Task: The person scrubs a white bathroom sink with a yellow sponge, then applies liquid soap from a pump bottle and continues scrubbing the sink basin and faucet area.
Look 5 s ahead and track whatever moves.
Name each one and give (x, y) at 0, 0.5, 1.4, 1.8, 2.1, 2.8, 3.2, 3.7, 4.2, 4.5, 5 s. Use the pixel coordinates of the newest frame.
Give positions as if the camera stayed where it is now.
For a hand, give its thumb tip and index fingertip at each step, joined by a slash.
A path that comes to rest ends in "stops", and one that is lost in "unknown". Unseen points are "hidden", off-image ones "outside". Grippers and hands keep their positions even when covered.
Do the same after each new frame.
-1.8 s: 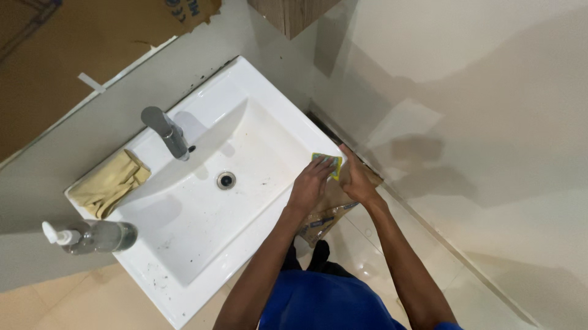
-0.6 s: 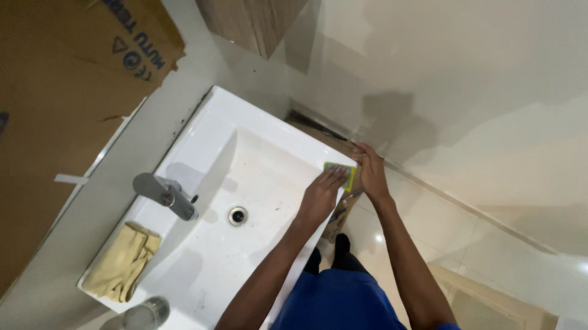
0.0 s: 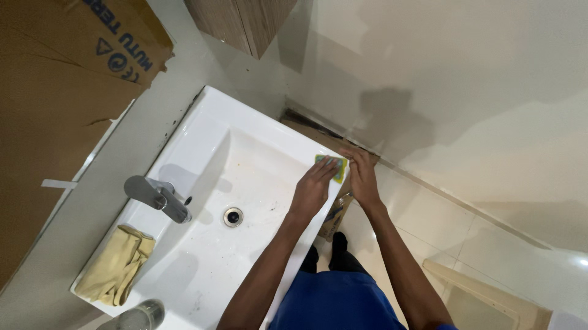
yellow and green sponge: (331, 168) (326, 159) (317, 168) (310, 164) (305, 149) (268, 114) (253, 99) (283, 127) (313, 149) (337, 161) (336, 166)
left hand: (325, 179)/(337, 168) (320, 171)/(332, 157) (316, 180)/(323, 166) (309, 176)/(316, 159) (303, 161)/(310, 144) (268, 127)/(273, 109) (258, 109)/(259, 93) (288, 139)/(289, 122) (318, 162)/(321, 145) (339, 171)/(345, 157) (335, 180)/(341, 169)
right hand: (354, 162)/(342, 151) (345, 168)/(339, 152) (345, 176)/(332, 157) (336, 170)/(328, 147) (334, 166)/(328, 147) (310, 141)/(300, 121) (301, 134)/(294, 111) (334, 147)/(330, 131) (355, 169)/(348, 157) (359, 186)/(353, 158) (356, 198)/(342, 174)

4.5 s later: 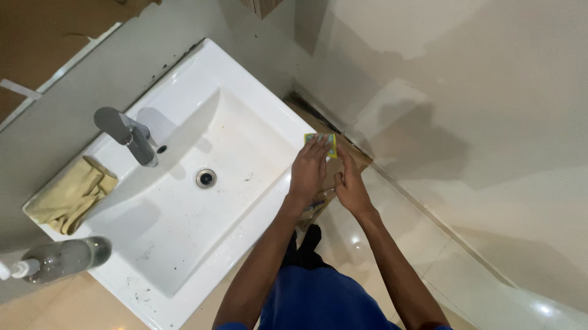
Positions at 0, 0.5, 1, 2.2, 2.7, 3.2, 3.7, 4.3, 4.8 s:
yellow and green sponge: (321, 146) (319, 151) (301, 167) (308, 158) (296, 133) (275, 110) (251, 91) (238, 78) (225, 62)
left hand: (322, 157)/(330, 144) (316, 165)/(324, 155) (297, 180)/(308, 168) (303, 169)/(314, 160) (293, 143)/(302, 132) (276, 121)/(284, 108) (251, 108)/(256, 89) (242, 97)/(244, 74) (223, 77)/(230, 60)
right hand: (338, 175)/(337, 145) (333, 187)/(323, 160) (314, 201)/(305, 177) (311, 194)/(310, 169) (318, 145)/(312, 126) (309, 126)/(305, 109) (301, 123)/(295, 107) (283, 120)/(275, 102) (268, 109)/(276, 75)

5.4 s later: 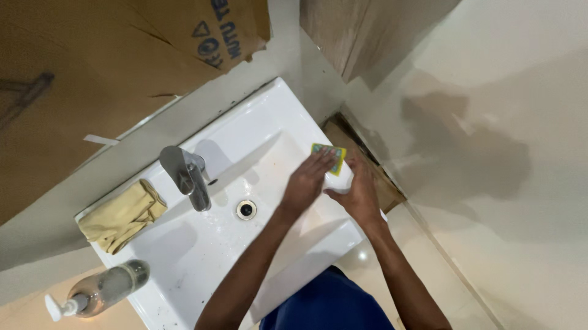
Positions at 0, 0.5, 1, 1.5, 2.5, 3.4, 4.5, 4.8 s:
yellow and green sponge: (329, 158) (347, 193) (332, 184) (350, 205) (351, 179) (272, 136) (290, 111) (289, 118)
left hand: (319, 171)/(333, 157) (336, 198)/(350, 189) (327, 197)/(338, 183) (345, 214)/(359, 206) (346, 192)/(357, 180) (277, 149)/(276, 129) (293, 125)/(293, 106) (292, 129)/(293, 112)
right hand: (324, 192)/(354, 150) (362, 194)/(366, 180) (372, 212)/(366, 198) (363, 224)/(365, 207) (352, 199)/(356, 183) (303, 150)/(295, 131) (318, 139)/(314, 115) (322, 142)/(306, 117)

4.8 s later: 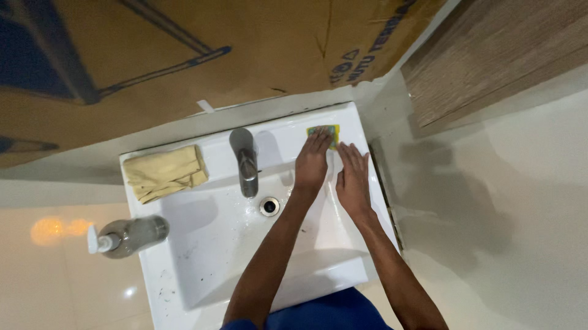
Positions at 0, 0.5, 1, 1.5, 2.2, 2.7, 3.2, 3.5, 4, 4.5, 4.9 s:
yellow and green sponge: (323, 138) (283, 141) (316, 120) (324, 114) (304, 121) (344, 113) (287, 131) (312, 124) (347, 119) (288, 149) (297, 148)
left hand: (322, 149)/(330, 134) (285, 157)/(286, 134) (319, 137)/(319, 114) (322, 129)/(325, 107) (305, 135)/(309, 115) (340, 126)/(349, 108) (287, 144)/(291, 126) (312, 139)/(319, 118) (343, 134)/(355, 117) (287, 166)/(291, 146) (294, 165)/(304, 144)
right hand: (346, 173)/(340, 145) (311, 170)/(306, 148) (337, 164)/(334, 145) (350, 165)/(349, 146) (333, 155)/(330, 135) (359, 162)/(361, 143) (323, 163)/(321, 143) (333, 163)/(331, 143) (354, 171)/(359, 149) (330, 178)/(331, 156) (324, 180)/(318, 154)

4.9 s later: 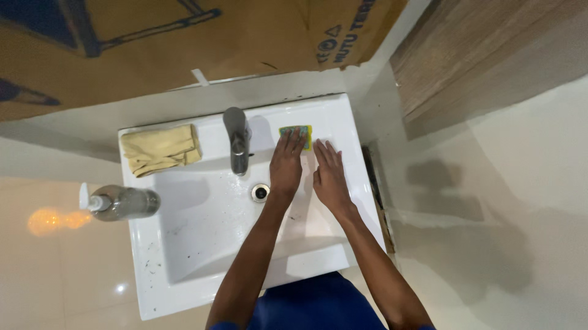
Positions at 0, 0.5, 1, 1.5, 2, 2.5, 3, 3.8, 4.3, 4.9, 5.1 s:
yellow and green sponge: (296, 138) (291, 132) (289, 127) (294, 143) (301, 118) (309, 136) (316, 122) (327, 131) (324, 110) (290, 117) (303, 114)
left hand: (293, 154)/(304, 134) (288, 149)/(295, 128) (289, 143)/(295, 122) (297, 164)/(300, 141) (301, 133)/(308, 115) (310, 156)/(317, 134) (313, 137)/(323, 119) (325, 147)/(333, 129) (320, 129)/(330, 109) (294, 138)/(294, 115) (306, 134)/(308, 111)
right hand: (320, 171)/(316, 144) (311, 162)/(302, 134) (308, 156)/(300, 129) (310, 172)/(304, 146) (318, 144)/(311, 122) (325, 166)/(320, 143) (329, 144)/(325, 123) (337, 157)/(336, 134) (334, 140)/(332, 114) (306, 139)/(300, 119) (312, 134)/(311, 114)

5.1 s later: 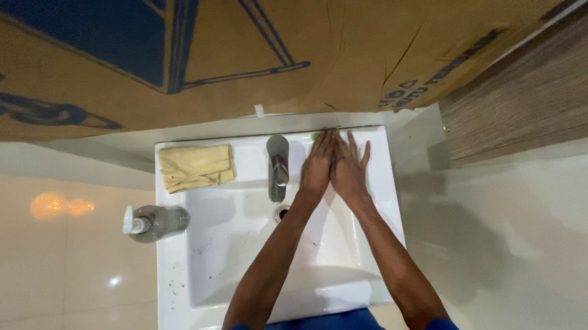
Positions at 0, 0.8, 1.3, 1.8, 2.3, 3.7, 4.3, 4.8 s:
yellow and green sponge: (326, 138) (309, 142) (305, 148) (308, 157) (310, 153) (311, 148) (308, 165) (306, 160)
left hand: (327, 157)/(332, 135) (308, 166)/(313, 142) (309, 168)/(311, 146) (309, 182)/(314, 155) (308, 172)/(316, 150) (308, 166)/(320, 144) (303, 189)/(313, 166) (307, 176)/(313, 155)
right hand: (334, 158)/(334, 138) (324, 167)/(318, 147) (317, 174)/(315, 152) (323, 185)/(318, 162) (326, 183)/(322, 157) (330, 175)/(323, 148) (321, 192)/(319, 167) (321, 185)/(317, 161)

